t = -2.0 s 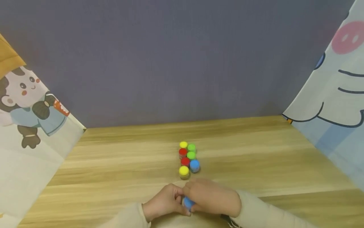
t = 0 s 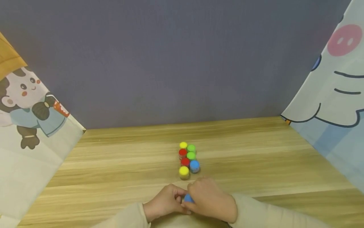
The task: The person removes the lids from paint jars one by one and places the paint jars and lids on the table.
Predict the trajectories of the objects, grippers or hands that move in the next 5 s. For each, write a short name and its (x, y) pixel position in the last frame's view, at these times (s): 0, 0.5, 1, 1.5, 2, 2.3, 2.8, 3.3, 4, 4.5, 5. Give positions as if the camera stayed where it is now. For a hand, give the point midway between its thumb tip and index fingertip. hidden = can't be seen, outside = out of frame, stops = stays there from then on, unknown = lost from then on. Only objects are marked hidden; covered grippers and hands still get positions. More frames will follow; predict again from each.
blue jar lid: (189, 199) (190, 199) (190, 201) (189, 199) (189, 200) (189, 202) (189, 198) (190, 199) (189, 198) (189, 199) (193, 188)
right hand: (191, 204) (191, 205) (190, 207) (190, 206) (190, 206) (191, 206) (191, 205) (191, 206) (190, 204) (190, 205) (195, 193)

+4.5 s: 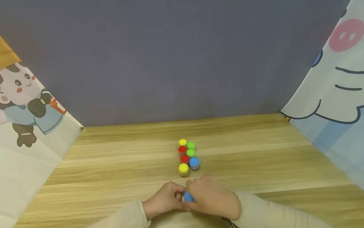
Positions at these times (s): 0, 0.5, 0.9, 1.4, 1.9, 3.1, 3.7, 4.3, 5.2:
small blue paint jar: (187, 199) (188, 198) (177, 184) (164, 161) (161, 149) (160, 146) stops
blue jar lid: (189, 197) (193, 186) (202, 169) (210, 154) (211, 147) hidden (209, 147) stops
small blue paint jar: (195, 165) (195, 165) (195, 165) (195, 165) (195, 165) (195, 165) (193, 164) (194, 165) (190, 198)
blue jar lid: (194, 161) (194, 161) (194, 161) (194, 161) (194, 161) (194, 161) (193, 160) (194, 162) (191, 194)
left hand: (193, 208) (193, 205) (182, 191) (167, 165) (164, 153) (163, 149) (162, 150) (158, 151) (191, 198)
right hand: (190, 203) (195, 190) (204, 172) (212, 157) (214, 150) (199, 161) (195, 167) (197, 166) (191, 198)

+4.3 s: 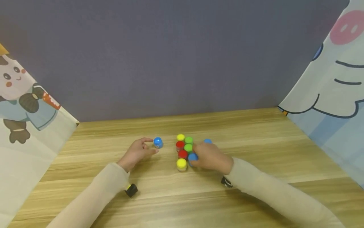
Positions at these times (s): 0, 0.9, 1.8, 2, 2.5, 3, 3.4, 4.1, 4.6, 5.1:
small blue paint jar: (193, 161) (189, 194) (188, 197) (188, 196) (187, 196) hidden hidden hidden hidden hidden
blue jar lid: (193, 158) (190, 190) (189, 194) (189, 194) (189, 194) (188, 196) (189, 197) (188, 193) (188, 194) (189, 197)
left hand: (156, 146) (190, 194) (194, 202) (194, 201) (194, 202) (193, 202) (192, 205) (195, 200) (193, 202) (192, 203)
right hand: (196, 162) (189, 194) (186, 198) (187, 199) (187, 201) (187, 200) (190, 201) (190, 197) (190, 199) (184, 196)

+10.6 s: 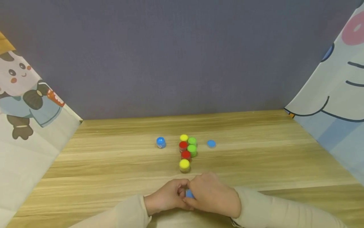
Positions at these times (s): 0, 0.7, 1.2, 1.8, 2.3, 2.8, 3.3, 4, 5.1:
small blue paint jar: hidden (190, 199) (187, 195) (172, 178) (158, 162) (150, 149) (147, 141) (149, 142) (150, 142)
blue jar lid: (190, 194) (192, 195) (202, 176) (215, 150) (220, 144) stops
left hand: (194, 205) (197, 203) (191, 201) (176, 183) (162, 166) (152, 152) (149, 144) (152, 145) (152, 150)
right hand: (193, 199) (193, 201) (203, 180) (218, 153) (225, 148) (226, 147) (219, 143) (184, 166) (189, 176)

